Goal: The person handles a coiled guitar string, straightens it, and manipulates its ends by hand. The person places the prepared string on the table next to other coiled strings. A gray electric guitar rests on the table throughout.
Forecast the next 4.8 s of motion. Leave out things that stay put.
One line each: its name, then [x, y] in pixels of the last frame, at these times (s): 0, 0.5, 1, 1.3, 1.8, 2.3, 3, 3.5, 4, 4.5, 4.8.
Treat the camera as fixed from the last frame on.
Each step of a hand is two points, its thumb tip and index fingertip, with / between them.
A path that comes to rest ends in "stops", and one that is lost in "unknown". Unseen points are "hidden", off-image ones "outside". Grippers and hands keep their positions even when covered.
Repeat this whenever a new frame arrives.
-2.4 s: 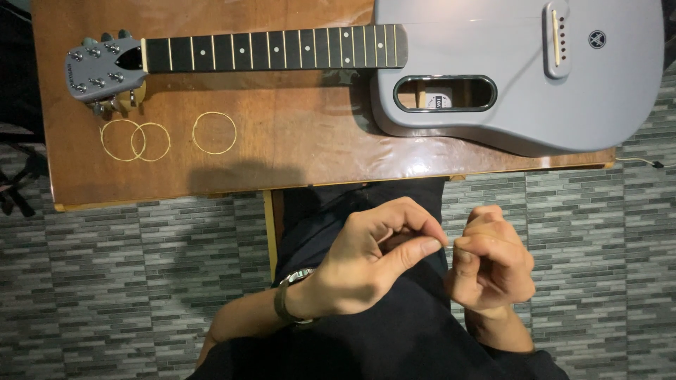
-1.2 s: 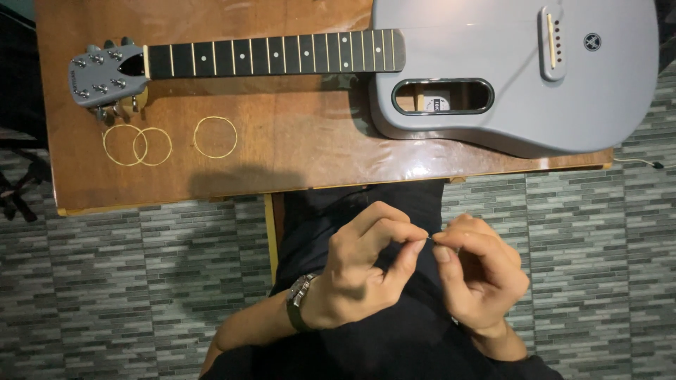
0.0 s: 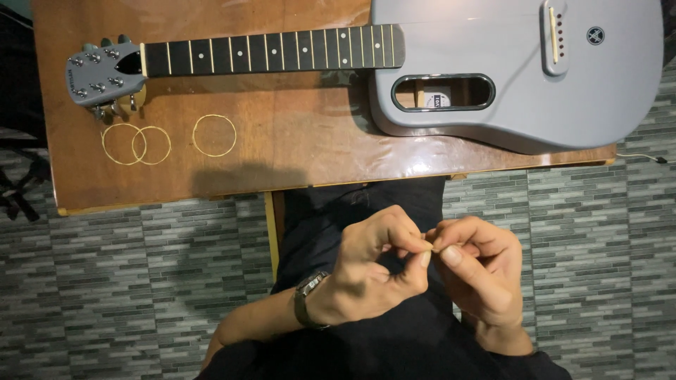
thin silver guitar string: [433, 250] [429, 253] [428, 268] [431, 270] [430, 267] [405, 185] [416, 213] [420, 219] [423, 222] [440, 216] [440, 222]
left hand: [429, 249]/[421, 254] [419, 260]/[409, 262] [418, 273]/[407, 275] [419, 275]/[403, 275] [421, 271]/[402, 274] [395, 186]/[394, 188] [404, 215]/[403, 213] [402, 227]/[400, 229] [403, 221]/[397, 231] [431, 219]/[428, 227] [428, 224]/[427, 233]
right hand: [447, 250]/[436, 250] [445, 254]/[438, 249] [445, 265]/[434, 266] [451, 267]/[438, 271] [435, 270]/[436, 262] [435, 218]/[419, 182] [442, 205]/[429, 206] [446, 207]/[436, 214] [451, 228]/[445, 224] [451, 223]/[449, 214] [451, 226]/[451, 220]

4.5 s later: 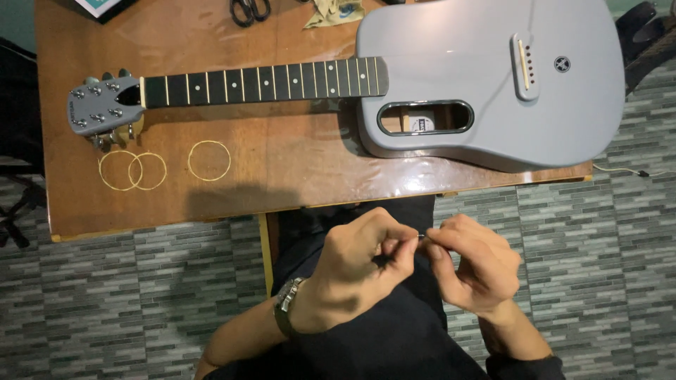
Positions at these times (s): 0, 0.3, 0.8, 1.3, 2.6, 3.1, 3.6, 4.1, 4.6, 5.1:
thin silver guitar string: [421, 235] [422, 242] [426, 251] [425, 255] [424, 280] [427, 283] [420, 278] [425, 273] [424, 262] [420, 249]
left hand: [413, 239]/[410, 247] [411, 243]/[410, 252] [418, 254]/[413, 255] [416, 259]/[418, 258] [413, 277]/[406, 279] [420, 281]/[414, 281] [414, 276]/[410, 275] [415, 272]/[408, 273] [414, 265]/[411, 270] [410, 252]/[407, 254]
right hand: [432, 242]/[430, 234] [432, 245]/[432, 239] [436, 257]/[439, 239] [434, 254]/[431, 259] [436, 282]/[431, 274] [439, 286]/[438, 279] [431, 287]/[454, 264] [435, 266]/[429, 263] [427, 264]/[435, 261] [425, 247]/[437, 236]

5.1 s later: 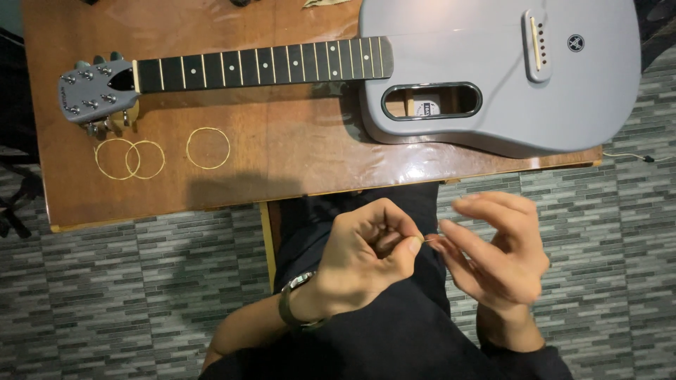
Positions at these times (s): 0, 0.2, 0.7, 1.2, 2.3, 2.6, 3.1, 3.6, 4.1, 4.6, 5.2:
thin silver guitar string: [427, 239] [427, 231] [365, 196] [407, 215] [414, 209] [411, 215] [405, 217] [404, 222] [405, 222] [426, 213] [410, 223]
left hand: [417, 241]/[413, 244] [419, 233]/[414, 238] [337, 172]/[355, 181] [404, 196]/[405, 248] [406, 195]/[409, 200] [405, 192]/[410, 198] [402, 197]/[408, 203] [402, 212]/[402, 224] [410, 201]/[414, 208] [413, 202]/[424, 205] [408, 206]/[416, 215]
right hand: [432, 236]/[444, 225] [431, 230]/[439, 229] [457, 184]/[450, 189] [413, 217]/[407, 211] [451, 181]/[443, 164] [433, 184]/[432, 176] [430, 192]/[428, 187] [435, 215]/[418, 205] [424, 201]/[412, 201] [433, 199]/[424, 197] [420, 215]/[431, 200]

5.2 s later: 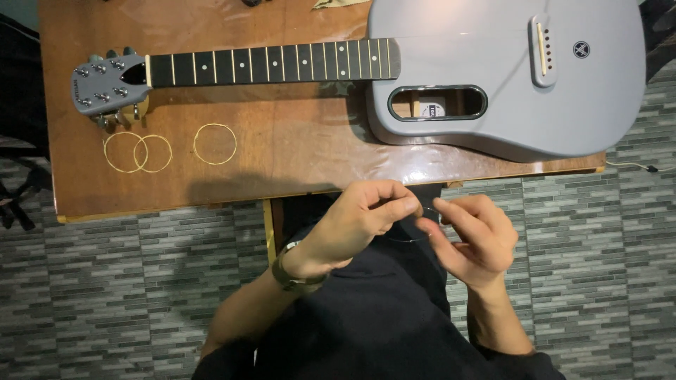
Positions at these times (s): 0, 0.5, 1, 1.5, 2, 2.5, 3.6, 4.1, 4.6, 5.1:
thin silver guitar string: [414, 220] [428, 208] [413, 212] [410, 217] [422, 203] [422, 200] [427, 206] [422, 202] [420, 204] [425, 200]
left hand: [413, 202]/[420, 212] [416, 204]/[432, 205] [411, 202]/[414, 203] [410, 200]/[418, 201] [421, 199]/[420, 199] [417, 198]/[416, 201] [426, 204]/[425, 203] [415, 198]/[411, 204] [417, 203]/[417, 205] [416, 199]/[420, 189]
right hand: [424, 212]/[436, 198] [443, 192]/[431, 203] [434, 182]/[428, 186] [420, 203]/[419, 200] [449, 191]/[435, 182] [421, 184]/[421, 188] [448, 199]/[433, 198] [427, 198]/[441, 197] [430, 210]/[420, 210] [433, 203]/[434, 195]

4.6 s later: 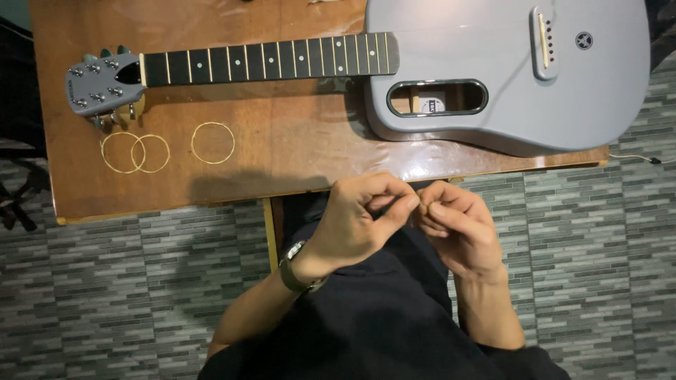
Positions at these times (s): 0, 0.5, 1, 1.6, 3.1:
thin silver guitar string: [419, 201] [425, 197] [394, 171] [376, 171] [376, 188]
left hand: [417, 200]/[416, 203] [415, 196]/[419, 186] [379, 138]/[381, 146] [330, 118]/[338, 126] [351, 142]/[358, 172]
right hand: [430, 207]/[420, 207] [433, 200]/[434, 192] [440, 191]/[428, 157] [415, 203]/[405, 208] [373, 193]/[375, 189]

